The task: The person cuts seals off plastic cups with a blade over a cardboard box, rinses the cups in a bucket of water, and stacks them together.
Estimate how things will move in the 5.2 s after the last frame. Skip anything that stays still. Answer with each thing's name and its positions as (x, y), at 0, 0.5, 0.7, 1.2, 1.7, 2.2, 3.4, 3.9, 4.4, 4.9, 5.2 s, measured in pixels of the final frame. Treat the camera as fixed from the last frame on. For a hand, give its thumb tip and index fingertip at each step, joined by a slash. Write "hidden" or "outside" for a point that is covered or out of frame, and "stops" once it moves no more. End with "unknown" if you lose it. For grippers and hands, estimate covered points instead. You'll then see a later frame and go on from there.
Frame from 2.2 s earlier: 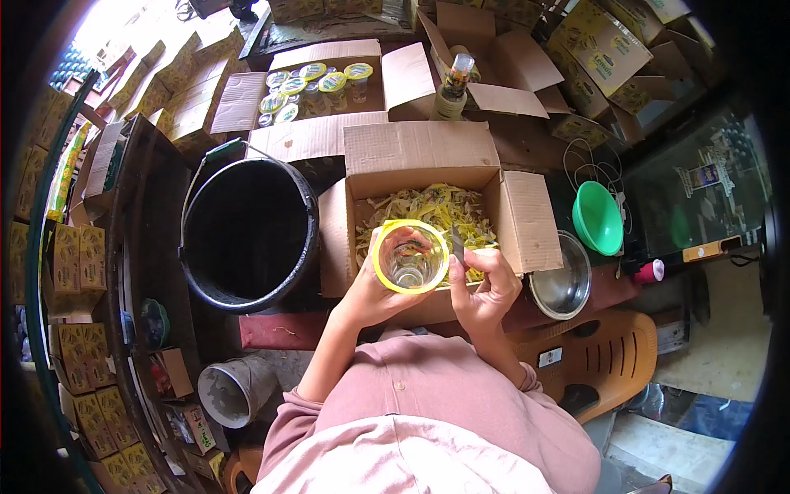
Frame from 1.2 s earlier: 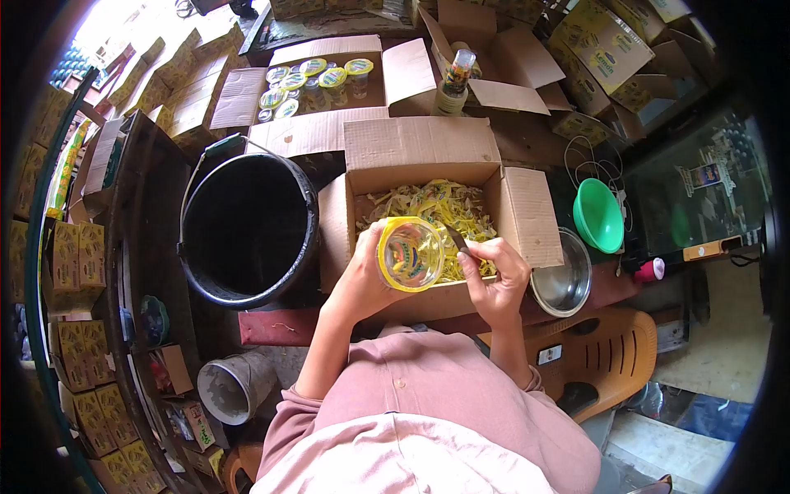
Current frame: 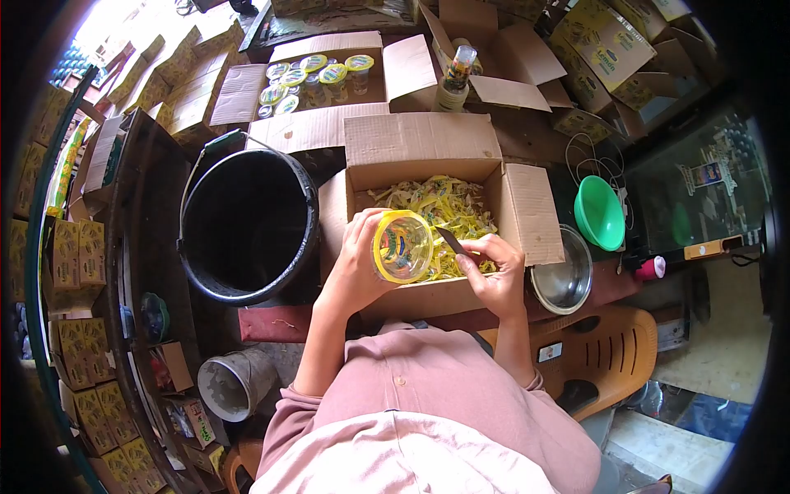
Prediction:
clear plastic cup with yellow rim: (404, 247) (399, 240) (399, 241) (407, 247) (405, 237) (412, 245) (416, 262) (410, 246) stops
small metal blade: (452, 242) (446, 239) (444, 239) (442, 222) (447, 232) (450, 220) (444, 228) (452, 228) stops
left hand: (409, 272)/(394, 218) (415, 271)/(396, 214) (417, 272)/(397, 215) (420, 281)/(409, 220) (422, 271)/(403, 215) (426, 279)/(416, 225) (420, 297)/(424, 238) (428, 279)/(407, 222) (425, 280)/(411, 222) (425, 274)/(411, 212) (428, 278)/(414, 220)
right hand: (462, 257)/(461, 246) (447, 253)/(452, 241) (443, 250)/(447, 238) (444, 245)/(447, 229) (445, 249)/(450, 238) (447, 242)/(453, 230) (447, 248)/(448, 236) (452, 248)/(456, 239) stops

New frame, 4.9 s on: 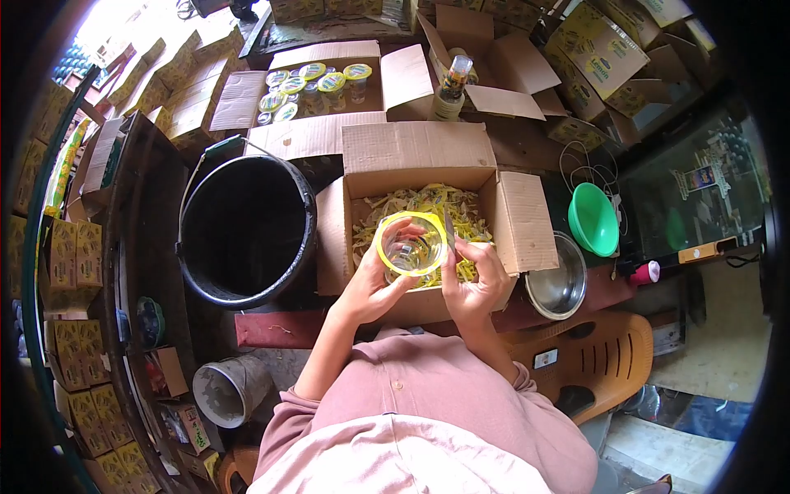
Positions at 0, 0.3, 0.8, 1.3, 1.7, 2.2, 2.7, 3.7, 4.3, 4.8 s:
clear plastic cup with yellow rim: (411, 246) (413, 250) (409, 253) (413, 257) (416, 262) (408, 260) (402, 256) (405, 252) stops
small metal blade: (449, 230) (447, 235) (441, 233) (441, 229) (444, 232) (439, 232) (440, 245) (454, 244) (448, 244) (443, 239)
left hand: (421, 278)/(407, 218) (424, 282)/(411, 226) (418, 282)/(410, 230) (424, 287)/(418, 234) (425, 295)/(422, 240) (427, 294)/(409, 231) (421, 289)/(398, 229) (425, 281)/(405, 226) (424, 275)/(405, 227) (422, 277)/(411, 231)

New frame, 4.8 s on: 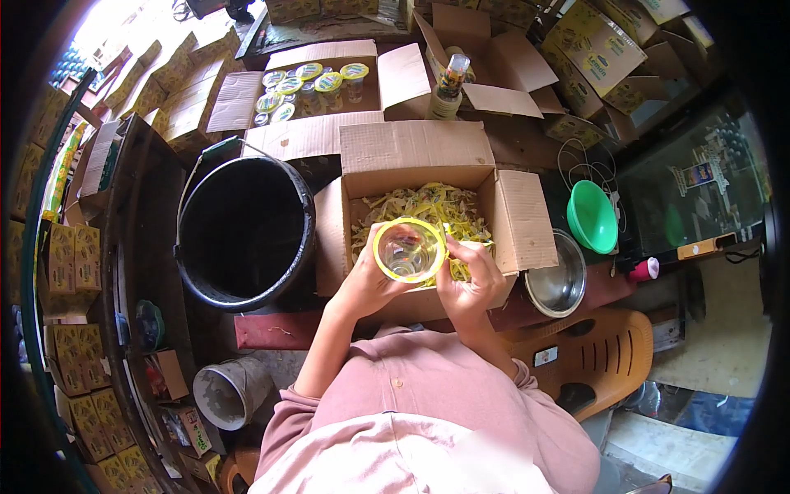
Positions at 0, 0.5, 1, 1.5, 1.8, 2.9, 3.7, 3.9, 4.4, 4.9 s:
clear plastic cup with yellow rim: (409, 251) (404, 250) (409, 255) (410, 268) (411, 263) (412, 258) (411, 262) (410, 259) (408, 254) (414, 262)
left hand: (422, 277)/(410, 231) (423, 278)/(407, 227) (419, 283)/(409, 228) (422, 300)/(420, 240) (427, 294)/(406, 232) (424, 289)/(413, 230) (423, 292)/(418, 237) (422, 290)/(417, 233) (423, 284)/(411, 228) (423, 293)/(419, 236)

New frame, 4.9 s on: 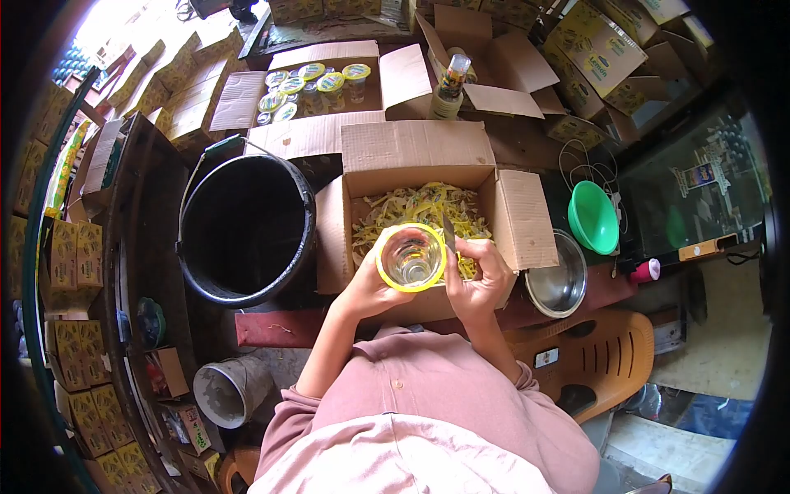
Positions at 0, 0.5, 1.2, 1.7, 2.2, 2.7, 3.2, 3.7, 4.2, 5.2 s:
clear plastic cup with yellow rim: (412, 258) (413, 258) (418, 259) (406, 249) (386, 249) (369, 240) (390, 240) (385, 242) (386, 247) (451, 214)
small metal blade: (449, 235) (449, 247) (454, 236) (454, 238) (453, 243) (461, 231) (482, 236) (518, 266) (518, 267) (509, 256)
left hand: (421, 290)/(418, 233) (422, 288)/(416, 232) (427, 292)/(424, 235) (409, 270)/(401, 218) (370, 239)/(380, 211) (356, 228)/(361, 201) (364, 228)/(392, 222) (358, 231)/(387, 224) (355, 225)/(394, 219) (320, 297)/(341, 295)
right hand: (448, 251)/(454, 242) (444, 264)/(451, 259) (451, 256)/(459, 251) (458, 251)/(470, 212) (455, 255)/(460, 227) (460, 245)/(466, 227) (481, 253)/(491, 234) (516, 268)/(529, 257) (518, 269)/(540, 259) (445, 239)/(461, 215)

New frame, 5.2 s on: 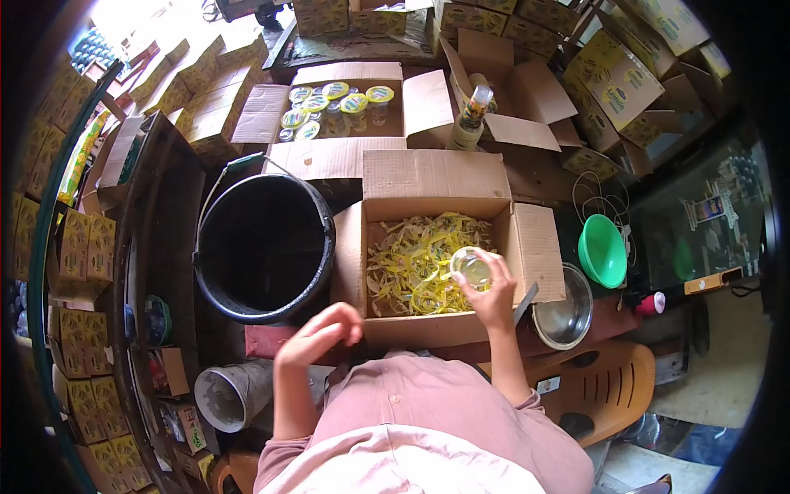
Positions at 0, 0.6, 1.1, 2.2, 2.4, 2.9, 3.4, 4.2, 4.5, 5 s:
clear plastic cup with yellow rim: (472, 269) (512, 183) (487, 89) (481, 105) stops
plastic cup with yellow lemon seal: (379, 103) (379, 103) (379, 103) (379, 103) (379, 103) (379, 103) (379, 98) (420, 150) (406, 287) (236, 246)
right hand: (459, 274)/(476, 252) (519, 176)/(539, 161) (481, 76)/(499, 70) (461, 117)/(480, 109) (460, 118)/(479, 110) (465, 111)/(493, 103) (378, 108)/(377, 75) (405, 165)/(414, 114) (380, 324)/(396, 248) (526, 297)/(533, 302)

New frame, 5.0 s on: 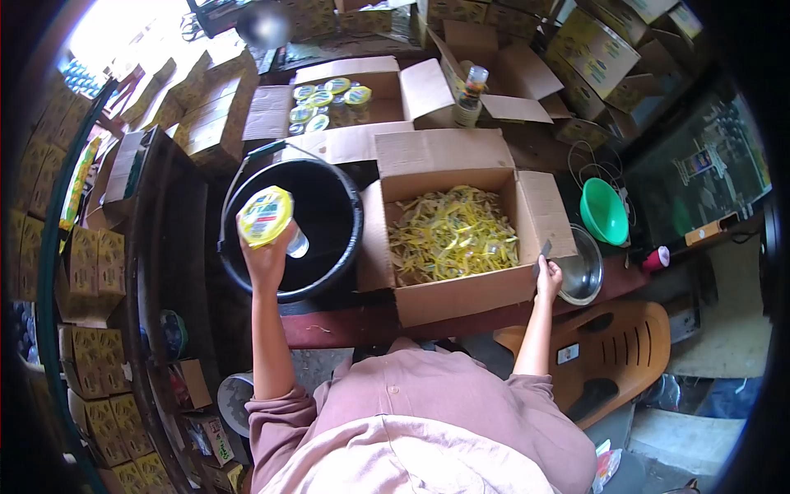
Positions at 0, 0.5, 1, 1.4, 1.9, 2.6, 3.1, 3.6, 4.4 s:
small metal blade: (543, 257) (550, 260) (268, 220) (253, 227) (259, 230) (295, 202) (248, 213) (249, 214) (266, 226)
plastic cup with yellow lemon seal: (270, 221) (279, 227) (285, 232) (283, 232) (287, 231) (278, 227) stops
left hand: (293, 223)/(269, 205) (302, 233)/(266, 212) (305, 240)/(275, 211) (306, 244)/(277, 211) (307, 242)/(278, 212) (298, 236)/(259, 212) (295, 228)/(254, 217) stops
right hand: (541, 256)/(547, 261) (542, 258)/(552, 259) (313, 225)/(295, 215) (299, 231)/(277, 227) (301, 233)/(282, 231) (336, 207)/(317, 198) (284, 221)/(273, 212) (284, 222)/(271, 214) (298, 234)/(290, 229)

